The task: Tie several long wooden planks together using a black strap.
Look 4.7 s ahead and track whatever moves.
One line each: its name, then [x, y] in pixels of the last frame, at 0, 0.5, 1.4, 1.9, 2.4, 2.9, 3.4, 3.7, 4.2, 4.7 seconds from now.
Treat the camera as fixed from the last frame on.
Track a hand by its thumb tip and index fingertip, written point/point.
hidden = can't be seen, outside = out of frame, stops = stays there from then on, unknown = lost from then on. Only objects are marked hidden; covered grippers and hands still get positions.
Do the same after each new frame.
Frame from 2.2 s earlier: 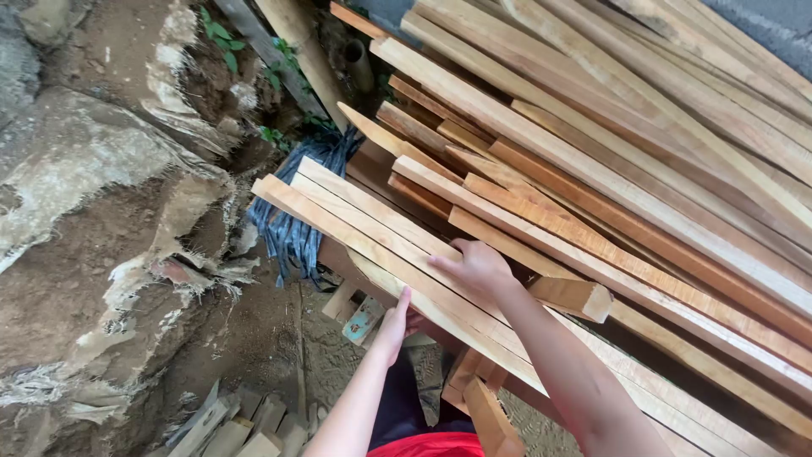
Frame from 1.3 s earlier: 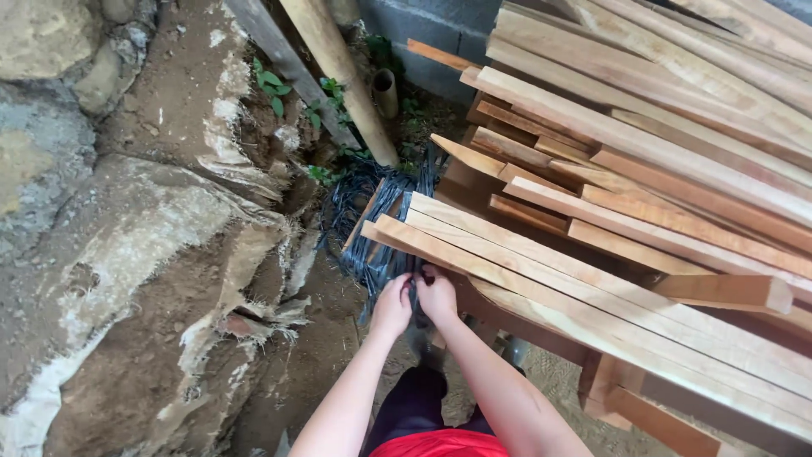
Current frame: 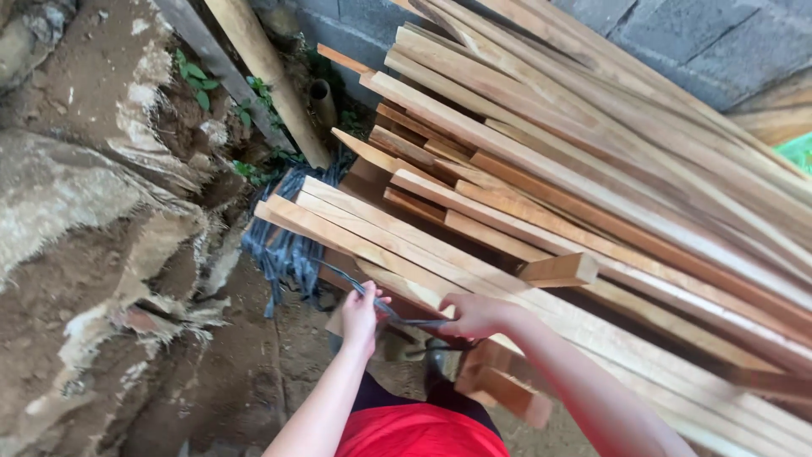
black plastic strap: [412, 322] [439, 235] [495, 327] [488, 327] [473, 324] [475, 336] [485, 329] [530, 335] [476, 266] [468, 307]
bundle of long pale wooden planks: [507, 317] [507, 317] [481, 307] [469, 302] [514, 319] stops
left hand: [373, 285]/[375, 283] [331, 282]/[344, 269] [395, 301]/[425, 292] [370, 298]/[394, 277] [407, 315]/[414, 311] [435, 341]/[432, 346] [443, 355]/[443, 342] [456, 353]/[455, 353] [500, 286]/[497, 284] [505, 246]/[485, 261]
right hand: [451, 328]/[445, 312] [453, 261]/[446, 243] [439, 227]/[450, 242] [430, 232]/[443, 248] [465, 253]/[471, 255] [480, 266]/[483, 266] [502, 276]/[483, 269] [488, 267]/[487, 262] [486, 274]/[474, 259] [485, 264]/[478, 271]

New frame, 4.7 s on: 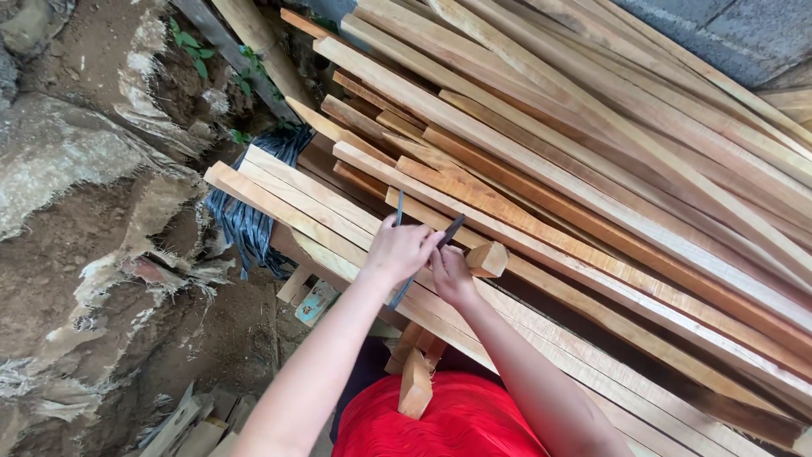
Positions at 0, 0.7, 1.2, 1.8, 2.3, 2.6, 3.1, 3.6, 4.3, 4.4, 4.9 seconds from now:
black plastic strap: [402, 291] [413, 277] [419, 265] [407, 268] [412, 273] [410, 273] [411, 274] [408, 271] [406, 267] stops
bundle of long pale wooden planks: [454, 307] [454, 307] [454, 307] [454, 307] [454, 307] [454, 307] [441, 305] [440, 314] [431, 309] [431, 309] [450, 315]
left hand: [439, 231]/[423, 246] [425, 257]/[424, 254] [427, 275]/[423, 267] [414, 253]/[412, 254] [395, 281]/[390, 288] [352, 294]/[354, 302] [375, 280]/[387, 280] [372, 287]/[380, 287] [369, 285]/[372, 288] [368, 285]/[374, 286] [395, 277]/[370, 270]
right hand: [428, 249]/[424, 256] [428, 240]/[423, 242] [430, 269]/[423, 245] [416, 262]/[424, 237] [422, 238]/[425, 251] [421, 238]/[426, 246] [420, 238]/[426, 252] [415, 242]/[419, 259] stops

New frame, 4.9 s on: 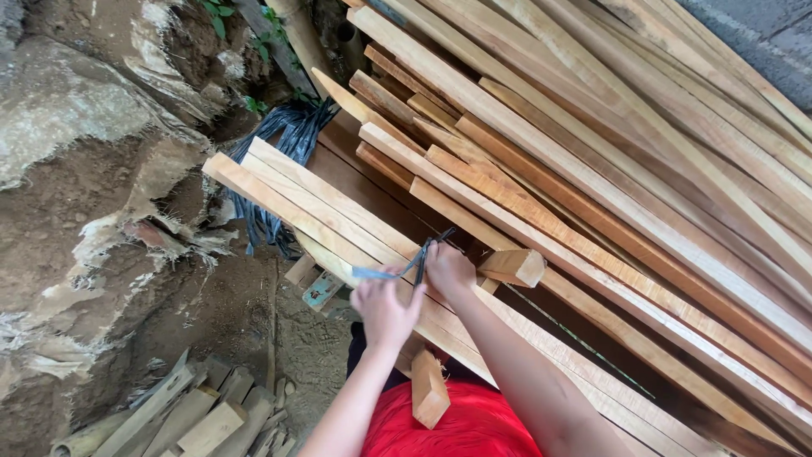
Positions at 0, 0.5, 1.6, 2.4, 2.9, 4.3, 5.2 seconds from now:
black plastic strap: [420, 264] [412, 263] [459, 267] [427, 244] [430, 252] [463, 216] [433, 220]
left hand: [412, 282]/[387, 271] [403, 293]/[403, 297] [386, 298]/[401, 300] [419, 272]/[427, 265] [423, 263]/[433, 258] [415, 281]/[421, 276] [404, 301]/[410, 295]
right hand: [435, 244]/[436, 257] [431, 245]/[431, 236] [461, 241]/[448, 237] [430, 243]/[412, 238] [437, 263]/[420, 234] [456, 234]/[450, 227] [447, 236]/[441, 227]

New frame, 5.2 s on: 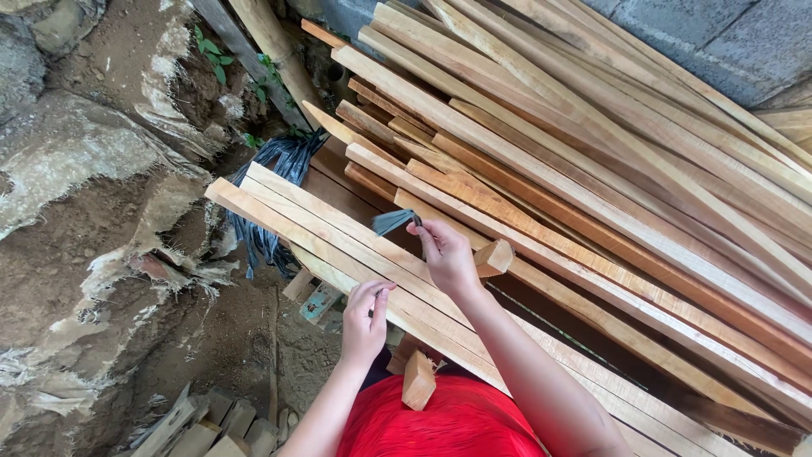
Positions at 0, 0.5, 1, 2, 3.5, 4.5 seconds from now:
black plastic strap: [409, 217] [364, 253] [396, 244] [418, 257] [406, 267] [411, 265]
left hand: [386, 292]/[392, 287] [405, 265]/[410, 260] [390, 266]/[392, 265] [421, 249]/[415, 259] [412, 263]/[410, 262] [404, 280]/[398, 286]
right hand: [421, 230]/[415, 223] [423, 252]/[410, 234] [418, 262]/[417, 255] [423, 251]/[418, 258] [413, 268]/[415, 254] [420, 255]/[423, 268]

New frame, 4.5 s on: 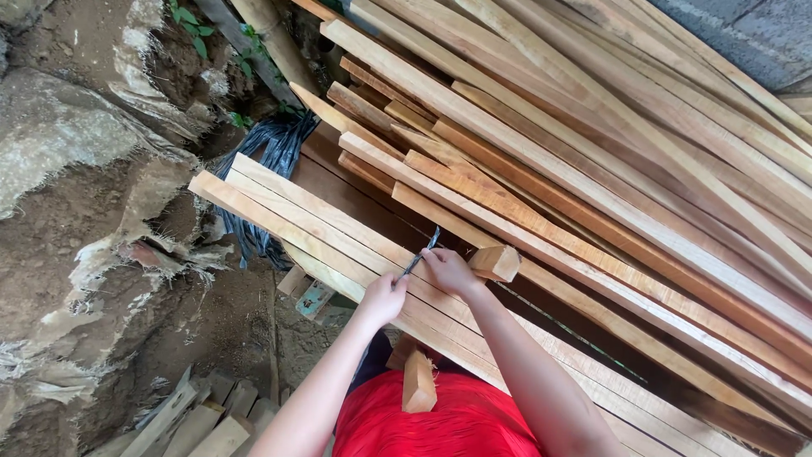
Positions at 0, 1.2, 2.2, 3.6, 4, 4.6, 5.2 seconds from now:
black plastic strap: [414, 263] [420, 263] [421, 261] [412, 275] [415, 269] [423, 247] [420, 268]
left hand: [407, 280]/[401, 286] [419, 277]/[410, 289] [412, 254]/[413, 251] [403, 279]/[395, 300] [412, 256]/[411, 274] [422, 246]/[414, 256] [415, 262]/[404, 274]
right hand: [422, 252]/[426, 264] [428, 238]/[422, 243] [427, 245]/[420, 252] [431, 254]/[428, 252] [426, 252]/[423, 250] [426, 249]/[424, 249] [418, 246]/[416, 248]

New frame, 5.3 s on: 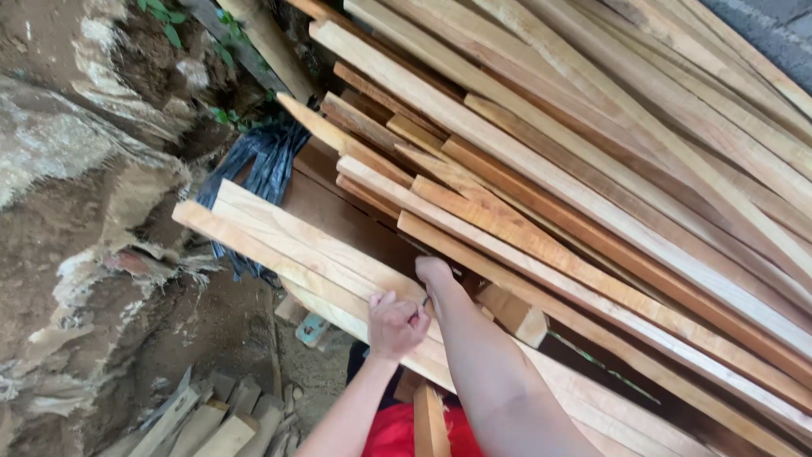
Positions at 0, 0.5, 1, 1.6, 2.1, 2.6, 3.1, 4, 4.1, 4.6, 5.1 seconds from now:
left hand: [421, 312]/[409, 327] [422, 324]/[414, 339] [425, 326]/[415, 343] [425, 320]/[414, 338] [424, 323]/[416, 334] [426, 328]/[418, 340] [427, 329]/[419, 343] [428, 330]/[419, 345] [427, 329]/[420, 343] [428, 324]/[420, 340] [431, 329]/[423, 335]
right hand: [418, 266]/[416, 269] [426, 289]/[431, 309] [442, 286]/[432, 292] [437, 267]/[431, 273] [438, 261]/[429, 267] [435, 263]/[428, 272] [435, 276]/[435, 289] [448, 276]/[435, 284] [448, 269]/[437, 279] [437, 269]/[429, 274] [437, 270]/[431, 272]

